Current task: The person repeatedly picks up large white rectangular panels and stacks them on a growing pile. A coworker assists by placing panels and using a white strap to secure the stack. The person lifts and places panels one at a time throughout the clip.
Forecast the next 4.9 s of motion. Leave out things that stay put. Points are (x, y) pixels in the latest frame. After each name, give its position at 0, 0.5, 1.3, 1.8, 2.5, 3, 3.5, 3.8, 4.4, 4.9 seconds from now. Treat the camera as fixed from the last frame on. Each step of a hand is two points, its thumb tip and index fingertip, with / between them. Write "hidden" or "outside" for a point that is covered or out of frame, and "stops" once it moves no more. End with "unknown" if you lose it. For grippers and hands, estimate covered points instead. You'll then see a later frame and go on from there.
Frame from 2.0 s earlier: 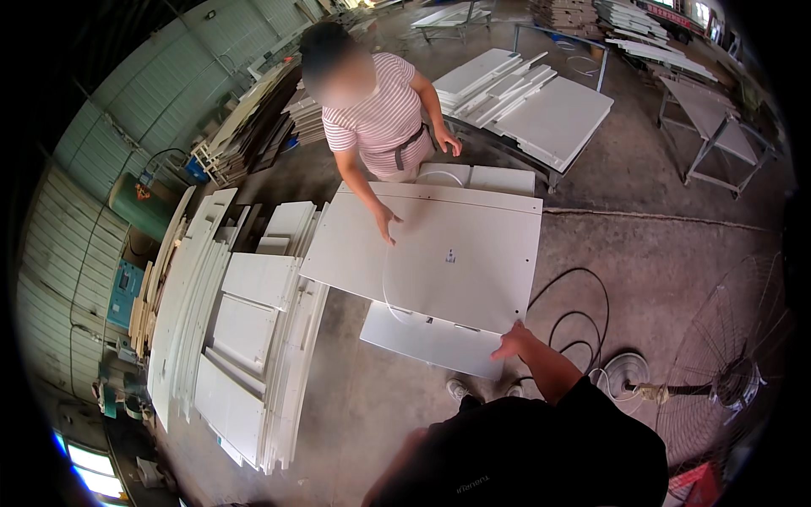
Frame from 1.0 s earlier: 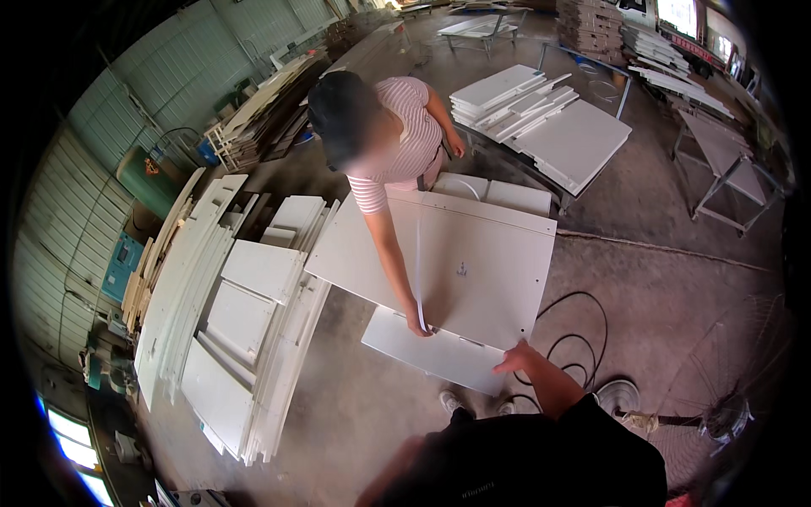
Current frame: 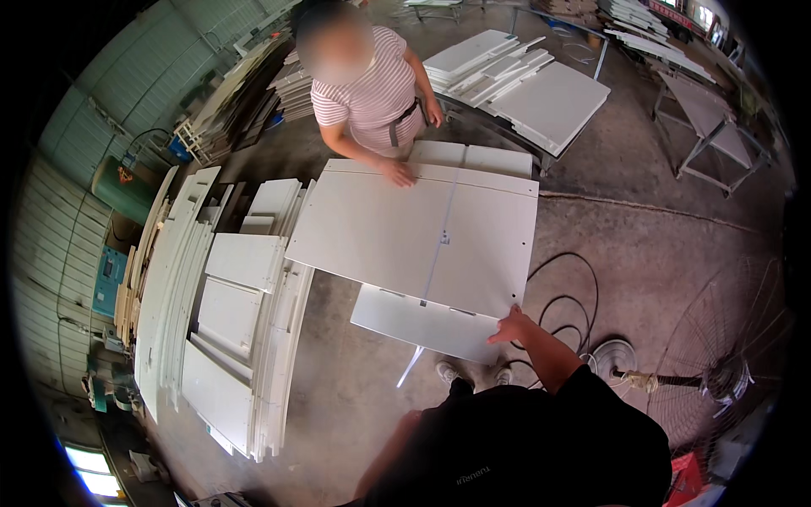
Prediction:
strapped bundle of large white panels: (421, 234) (421, 234) (421, 234) (423, 233) (450, 235) (513, 253) (540, 254) stops
left hand: (427, 417)/(427, 417) (420, 415)/(420, 416) (414, 417)/(415, 415) (433, 431)/(432, 430) (441, 429)/(438, 432) (439, 416)/(438, 414) (448, 410)/(447, 405) (447, 414)/(446, 413) (456, 415)/(453, 420) (465, 416)/(456, 418)
right hand: (492, 343)/(503, 328) (488, 339)/(499, 325) (510, 321)/(518, 324) (508, 311)/(510, 316) (538, 317)/(539, 326) (594, 342)/(594, 352) (596, 350)/(598, 353) (598, 350)/(603, 350) (592, 351)/(598, 346) (598, 349)/(606, 351)

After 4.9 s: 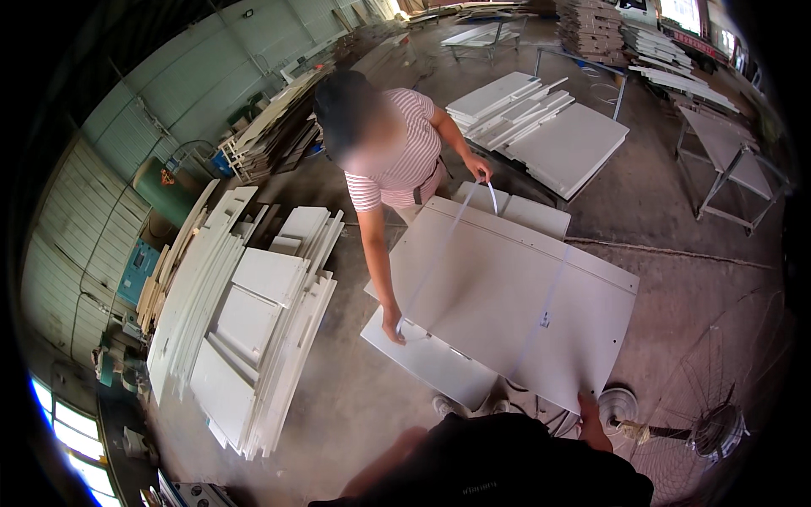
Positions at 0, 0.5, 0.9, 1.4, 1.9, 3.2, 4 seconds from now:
strapped bundle of large white panels: (504, 298) (504, 298) (504, 298) (504, 298) (504, 298) (465, 289) (393, 322)
left hand: (431, 439)/(424, 440) (429, 438)/(429, 438) (424, 433)/(423, 434) (425, 435)/(423, 436) (429, 431)/(426, 428) (419, 401)/(422, 404) (344, 344)/(355, 345)
right hand: (581, 394)/(591, 397) (579, 394)/(590, 395) (583, 395)/(591, 400) (583, 382)/(595, 388) (591, 361)/(592, 374) (598, 363)/(596, 376) (504, 439)/(484, 450)

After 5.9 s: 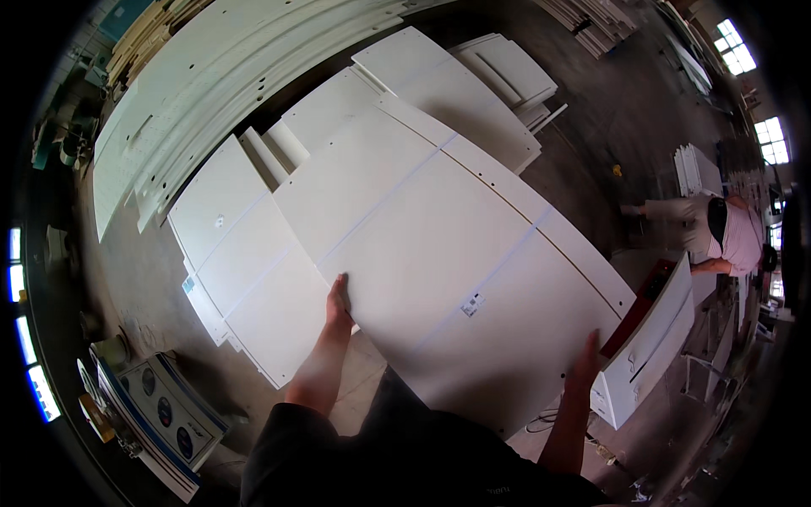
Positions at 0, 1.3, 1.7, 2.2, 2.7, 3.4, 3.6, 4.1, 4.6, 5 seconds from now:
strapped bundle of large white panels: (437, 247) (365, 180) stops
left hand: (340, 278)/(350, 273) (386, 337)/(389, 333) (365, 338)/(366, 340) (358, 329)/(359, 326) (371, 332)/(371, 331) (468, 366)/(467, 365) (490, 373)/(485, 369) (528, 391)/(523, 386) (584, 382)/(581, 380) (568, 377)/(567, 376)
right hand: (598, 334)/(591, 329) (498, 335)/(496, 337) (494, 412)/(495, 411) (489, 388)/(491, 386) (494, 419)/(499, 418) (466, 454)/(469, 452) (489, 461)/(485, 458) (480, 467)/(472, 468) (542, 479)/(534, 476) (535, 472)/(530, 471)

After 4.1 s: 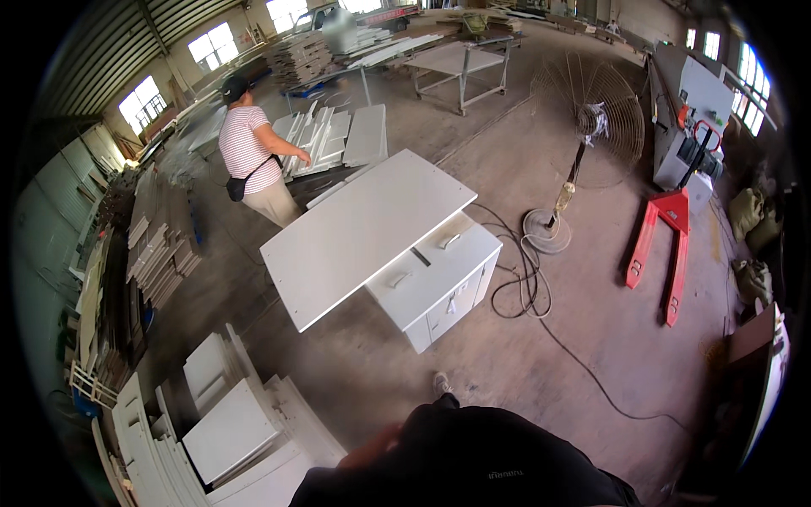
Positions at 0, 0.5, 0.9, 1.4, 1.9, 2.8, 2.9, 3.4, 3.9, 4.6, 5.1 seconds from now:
white panel bundle with teal label: hidden hidden hidden (380, 220) (380, 220) (380, 220) (380, 220) (384, 221) (391, 227) (397, 233) (395, 235)
left hand: (411, 429)/(410, 430) (425, 342)/(425, 344) (423, 359)/(422, 361) (467, 339)/(467, 344) (469, 341)/(465, 346) (429, 335)/(432, 336) (408, 327)/(411, 328) (332, 293)/(341, 295) (341, 305)/(346, 309) (339, 318)/(347, 327) (333, 321)/(343, 327)
right hand: (528, 439)/(533, 442) (544, 374)/(542, 381) (556, 356)/(556, 359) (552, 283)/(554, 290) (554, 286)/(554, 290) (537, 277)/(539, 282) unknown

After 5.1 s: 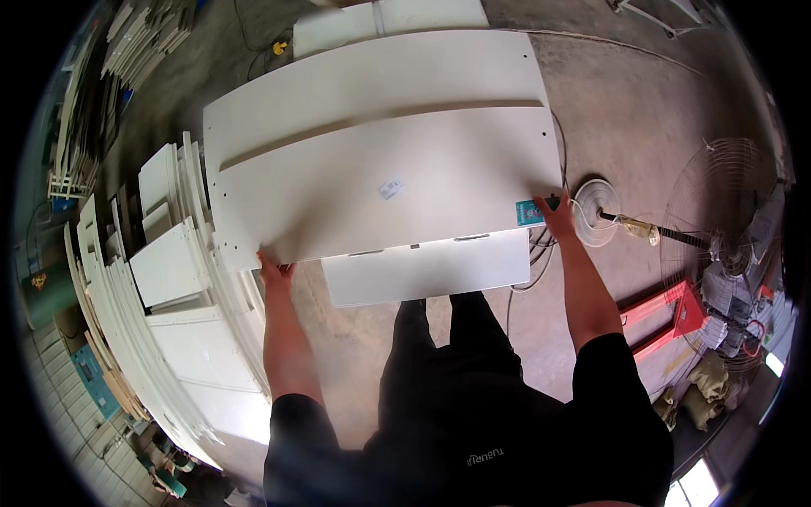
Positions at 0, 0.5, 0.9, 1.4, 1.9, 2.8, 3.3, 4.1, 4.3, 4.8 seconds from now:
white panel bundle with teal label: (387, 184) (389, 184) (384, 167) stops
left hand: (258, 252)/(273, 251) (254, 257)/(273, 249) (261, 255)/(279, 248) (285, 255)/(295, 256) (331, 278)/(336, 282) (447, 358)/(441, 358) (455, 395)/(448, 393) (412, 363)/(412, 361) (420, 369)/(419, 367) (457, 360)/(451, 355)
right hand: (538, 202)/(565, 190) (531, 217)/(563, 198) (526, 225)/(559, 200) (521, 297)/(540, 277) (517, 368)/(522, 360) (555, 330)/(554, 331) (544, 305)/(544, 307) (554, 335)/(555, 331) (552, 311)/(552, 313) (565, 278)/(567, 280)

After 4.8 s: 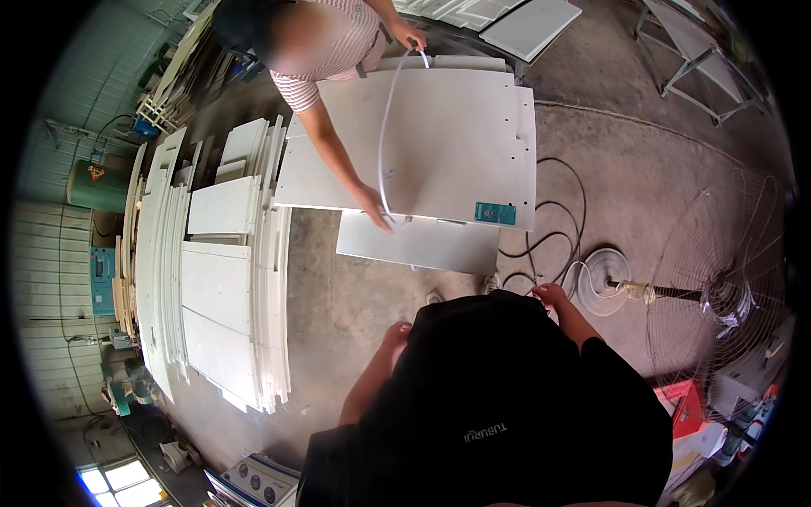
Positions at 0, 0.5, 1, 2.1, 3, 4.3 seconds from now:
white panel bundle with teal label: (405, 155) (405, 155) (405, 155) (415, 140) (437, 133) (489, 133)
right hand: (534, 292)/(538, 297) (533, 270)/(534, 276) (532, 227)/(539, 231) (512, 217)/(510, 223) (559, 221)/(556, 230) (552, 222)/(549, 225)

